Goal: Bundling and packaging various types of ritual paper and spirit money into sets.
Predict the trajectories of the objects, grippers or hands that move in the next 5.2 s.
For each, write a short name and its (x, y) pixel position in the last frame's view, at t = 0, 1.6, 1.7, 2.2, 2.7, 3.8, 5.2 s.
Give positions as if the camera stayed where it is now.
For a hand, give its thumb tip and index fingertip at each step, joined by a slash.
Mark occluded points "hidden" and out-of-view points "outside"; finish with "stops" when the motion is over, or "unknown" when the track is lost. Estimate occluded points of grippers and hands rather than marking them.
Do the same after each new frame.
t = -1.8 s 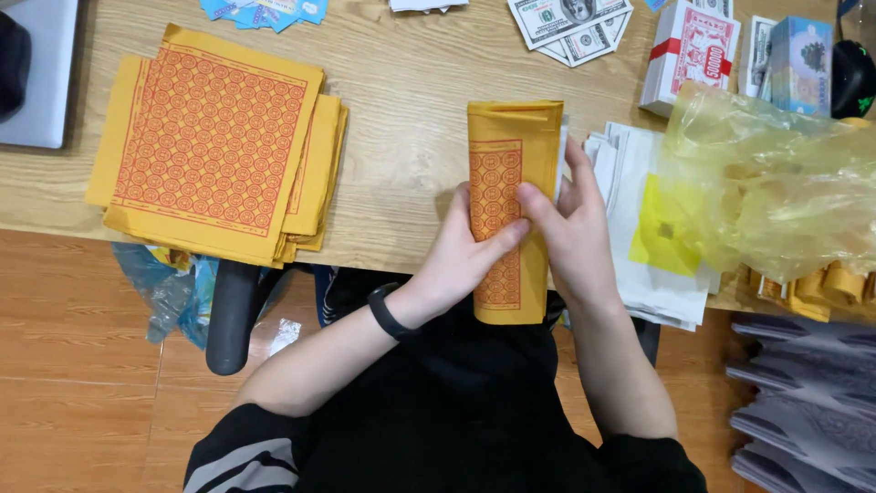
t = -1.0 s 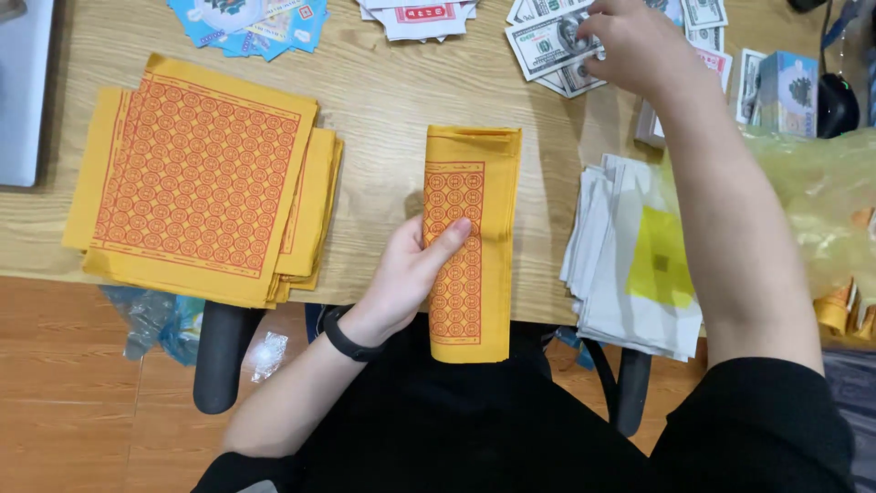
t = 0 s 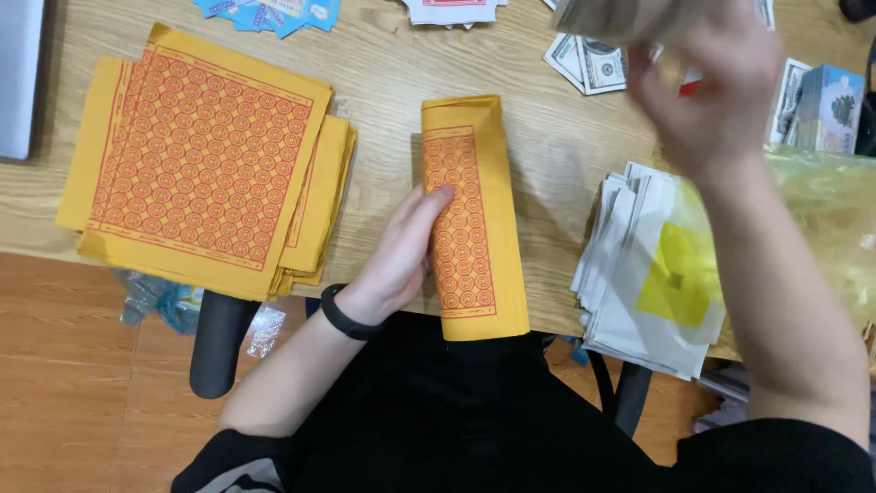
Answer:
folded yellow joss paper bundle: (474, 219) (300, 261) (304, 260) (211, 181) (285, 183) (321, 168) (312, 131)
imitation hundred-dollar bill: hidden (261, 269) (265, 267) (188, 201) (251, 213) (304, 217) (288, 139)
blue spirit money note: hidden outside outside outside (330, 132) hidden (391, 180)
red and white spirit money note: (453, 7) (453, 7) (453, 7) (453, 7) (453, 7) (453, 7) outside
left hand: (450, 191)/(462, 187) (275, 262)/(297, 231) (282, 261)/(303, 234) (199, 195)/(195, 156) (272, 191)/(288, 128) (310, 185)/(292, 151) (287, 133)/(288, 119)

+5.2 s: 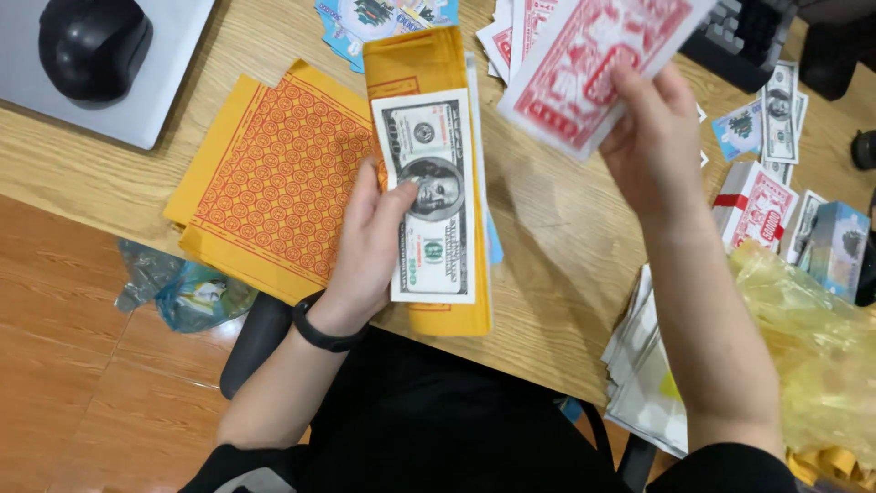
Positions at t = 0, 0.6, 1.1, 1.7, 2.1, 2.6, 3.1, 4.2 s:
folded yellow joss paper bundle: (433, 185) (539, 255) (595, 308) (615, 332) (625, 341) (627, 358) (628, 363) (675, 491)
imitation hundred-dollar bill: (430, 193) (541, 266) (588, 318) (600, 348) (607, 361) (611, 379) (611, 385) (628, 486)
blue spirit money note: (493, 240) (528, 234) (565, 228) (599, 257) (605, 275) (606, 284) (608, 281) (666, 443)
red and white spirit money note: (600, 58) (602, 273) (637, 329) (633, 358) (634, 372) (642, 391) (639, 401) outside
left hand: (412, 182)/(413, 170) (502, 244)/(511, 211) (583, 300)/(574, 258) (600, 336)/(611, 286) (615, 358)/(610, 316) (601, 372)/(597, 325) (601, 371)/(599, 326) (631, 482)/(651, 457)
right hand: (617, 67)/(610, 49) (590, 292)/(550, 250) (592, 379)/(647, 268) (632, 334)/(648, 301) (630, 343)/(658, 319) outside (843, 366)/(867, 371) (671, 489)/(673, 464)

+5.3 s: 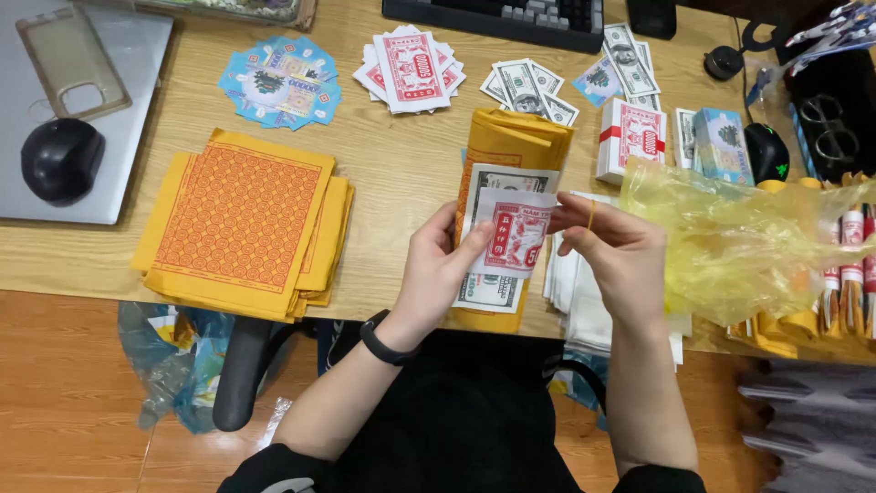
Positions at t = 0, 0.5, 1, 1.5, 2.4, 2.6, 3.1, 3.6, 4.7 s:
folded yellow joss paper bundle: (504, 222) (510, 219) (494, 170) (550, 207) (559, 154) (557, 152) (486, 217) (505, 230) (598, 220)
imitation hundred-dollar bill: (501, 238) (504, 240) hidden hidden (546, 176) (547, 176) (488, 239) (501, 255) (594, 248)
blue spirit money note: hidden (474, 162) (501, 166) (531, 171) (526, 77) (527, 78) hidden hidden (591, 168)
red and white spirit money note: (513, 234) (511, 238) hidden hidden (551, 177) (554, 177) (501, 236) (520, 248) hidden
thin yellow rubber band: (591, 214) hidden hidden hidden (544, 183) (545, 181) (498, 233) hidden hidden
left hand: (494, 225)/(493, 204) (486, 230)/(476, 196) (520, 213)/(510, 217) (421, 172)/(446, 151) (507, 205)/(489, 141) (514, 209)/(492, 141) (491, 196)/(483, 172) (493, 206)/(477, 161) (531, 270)/(550, 244)
right hand: (561, 230)/(568, 195) (514, 223)/(528, 206) (527, 200)/(527, 209) (548, 221)/(573, 208) (574, 182)/(562, 181) (575, 174)/(564, 170) (521, 226)/(508, 206) (513, 244)/(516, 231) (611, 228)/(595, 204)

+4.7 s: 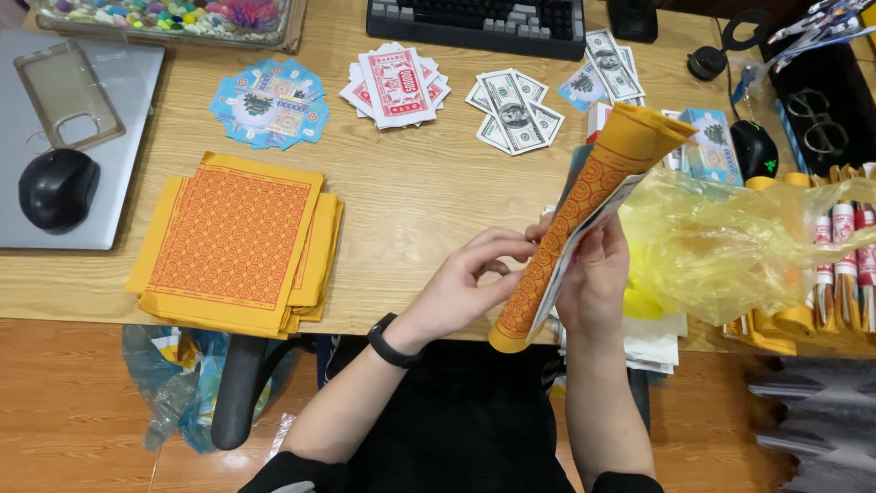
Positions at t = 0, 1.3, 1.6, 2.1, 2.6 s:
folded yellow joss paper bundle: (584, 222) (613, 215) stops
blue spirit money note: (575, 171) (620, 213) (611, 224) stops
left hand: (521, 274)/(538, 247) (521, 234)/(524, 209) (524, 245)/(527, 220) (517, 228)/(514, 224) (524, 237)/(525, 202)
right hand: (597, 229)/(582, 206) (617, 222)/(605, 154) (611, 232)/(588, 177) (611, 226)/(583, 179) (617, 219)/(586, 173)

